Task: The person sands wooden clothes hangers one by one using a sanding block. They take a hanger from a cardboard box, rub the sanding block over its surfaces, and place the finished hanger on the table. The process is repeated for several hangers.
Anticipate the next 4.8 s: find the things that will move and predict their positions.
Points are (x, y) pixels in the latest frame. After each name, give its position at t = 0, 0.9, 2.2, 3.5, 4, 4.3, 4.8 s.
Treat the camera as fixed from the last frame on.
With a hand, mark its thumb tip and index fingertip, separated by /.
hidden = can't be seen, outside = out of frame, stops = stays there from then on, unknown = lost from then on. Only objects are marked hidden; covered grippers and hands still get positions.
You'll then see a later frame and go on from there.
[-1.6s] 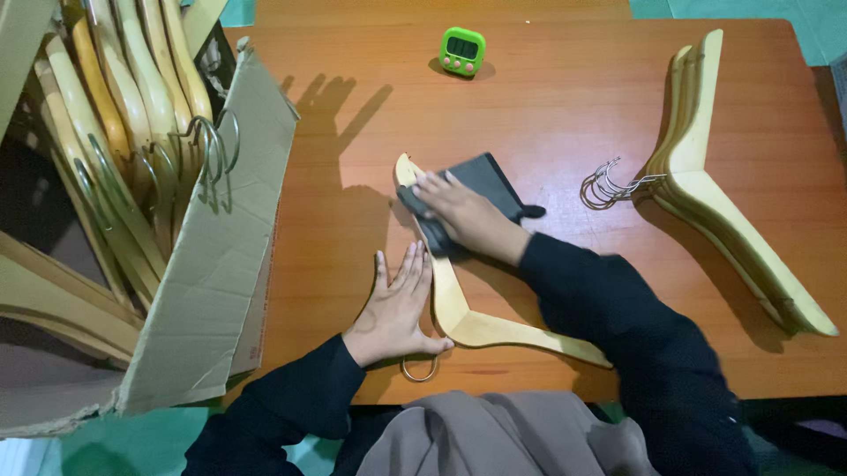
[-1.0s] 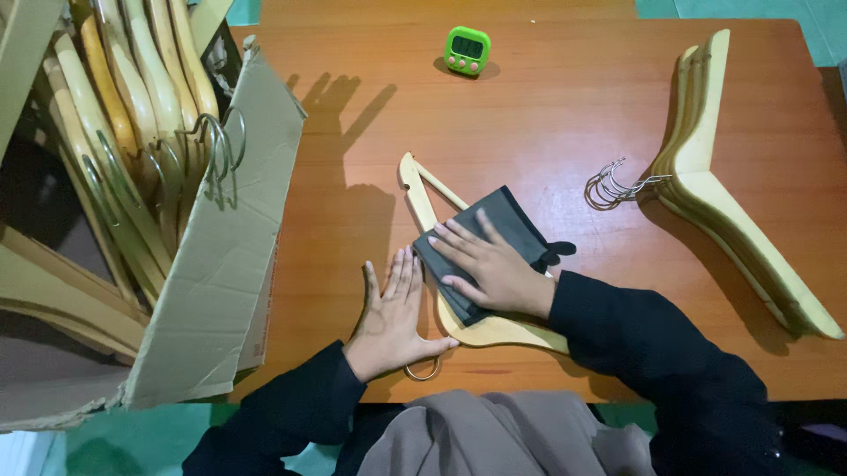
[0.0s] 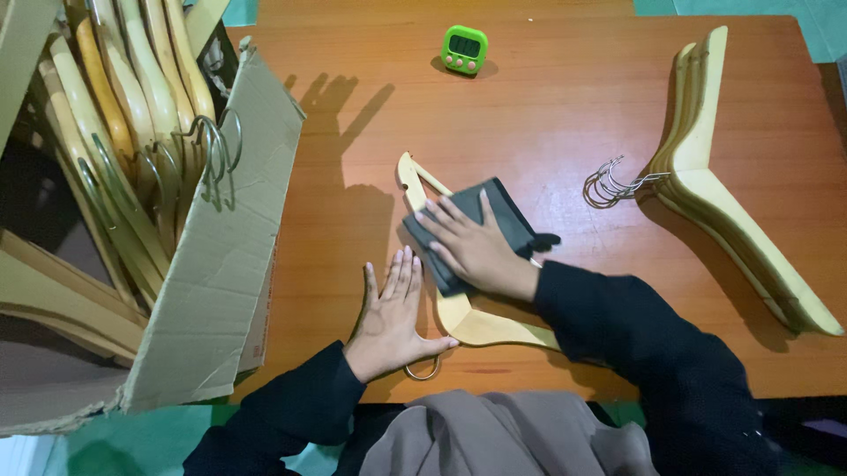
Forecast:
light wooden clothes hanger: (463, 321) (463, 322) (461, 315) (467, 282) stops
dark grey sanding pad: (472, 235) (491, 274) (437, 187) (530, 273) (506, 278) (490, 262) (501, 281)
left hand: (454, 343)/(411, 258) (453, 344)/(411, 259) (452, 337)/(401, 258) (444, 299)/(438, 242) (427, 295)/(394, 240) (427, 298)/(392, 243) (427, 291)/(402, 238)
right hand: (436, 248)/(421, 215) (451, 299)/(440, 251) (399, 194)/(393, 157) (495, 291)/(482, 252) (473, 308)/(453, 272) (446, 289)/(428, 251) (463, 307)/(439, 278)

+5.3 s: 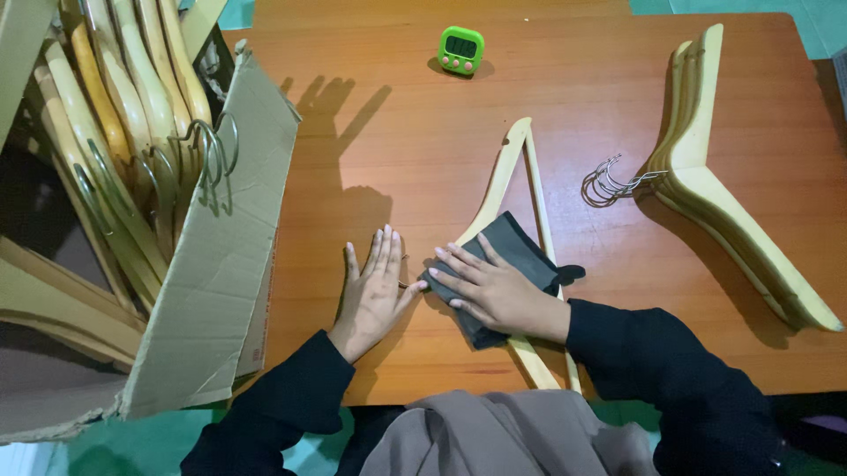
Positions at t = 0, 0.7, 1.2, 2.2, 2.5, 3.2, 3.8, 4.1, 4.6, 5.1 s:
dark grey sanding pad: (494, 278) (489, 264) (483, 275) (473, 268) (472, 272) (466, 249) (459, 262) (469, 271) (487, 281) (486, 273)
left hand: (423, 286)/(393, 234) (414, 287)/(391, 236) (412, 286)/(390, 236) (406, 289)/(392, 240) (398, 284)/(394, 241) (398, 285)/(389, 245) (394, 287)/(389, 246) (403, 293)/(395, 245) (405, 289)/(395, 245) (401, 285)/(394, 246)
right hand: (455, 304)/(432, 271) (451, 287)/(430, 255) (450, 306)/(428, 277) (441, 301)/(418, 272) (436, 308)/(412, 278) (430, 269)/(409, 238) (422, 295)/(399, 266) (430, 302)/(410, 269) (454, 312)/(428, 283) (449, 298)/(426, 271)

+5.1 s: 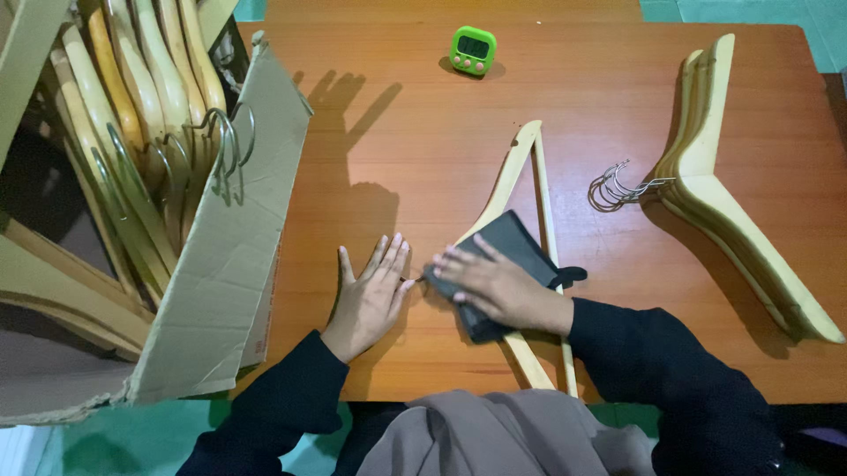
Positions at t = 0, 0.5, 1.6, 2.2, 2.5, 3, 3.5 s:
light wooden clothes hanger: (466, 272) (464, 272) (473, 253) (469, 252) (469, 251) (494, 205) (479, 195)
dark grey sanding pad: (494, 274) (498, 280) (564, 274) (561, 292) (562, 290) (568, 256) (554, 256)
left hand: (408, 283)/(403, 244) (418, 284)/(402, 240) (472, 289)/(463, 239) (460, 288)/(450, 254) (392, 246)/(408, 229) (385, 237)/(395, 196) (394, 240)/(389, 209)
right hand: (456, 298)/(434, 270) (458, 307)/(446, 263) (551, 283)/(528, 254) (534, 310)/(525, 267) (533, 328)/(526, 272) (565, 261)/(551, 243) (540, 293)/(528, 241)

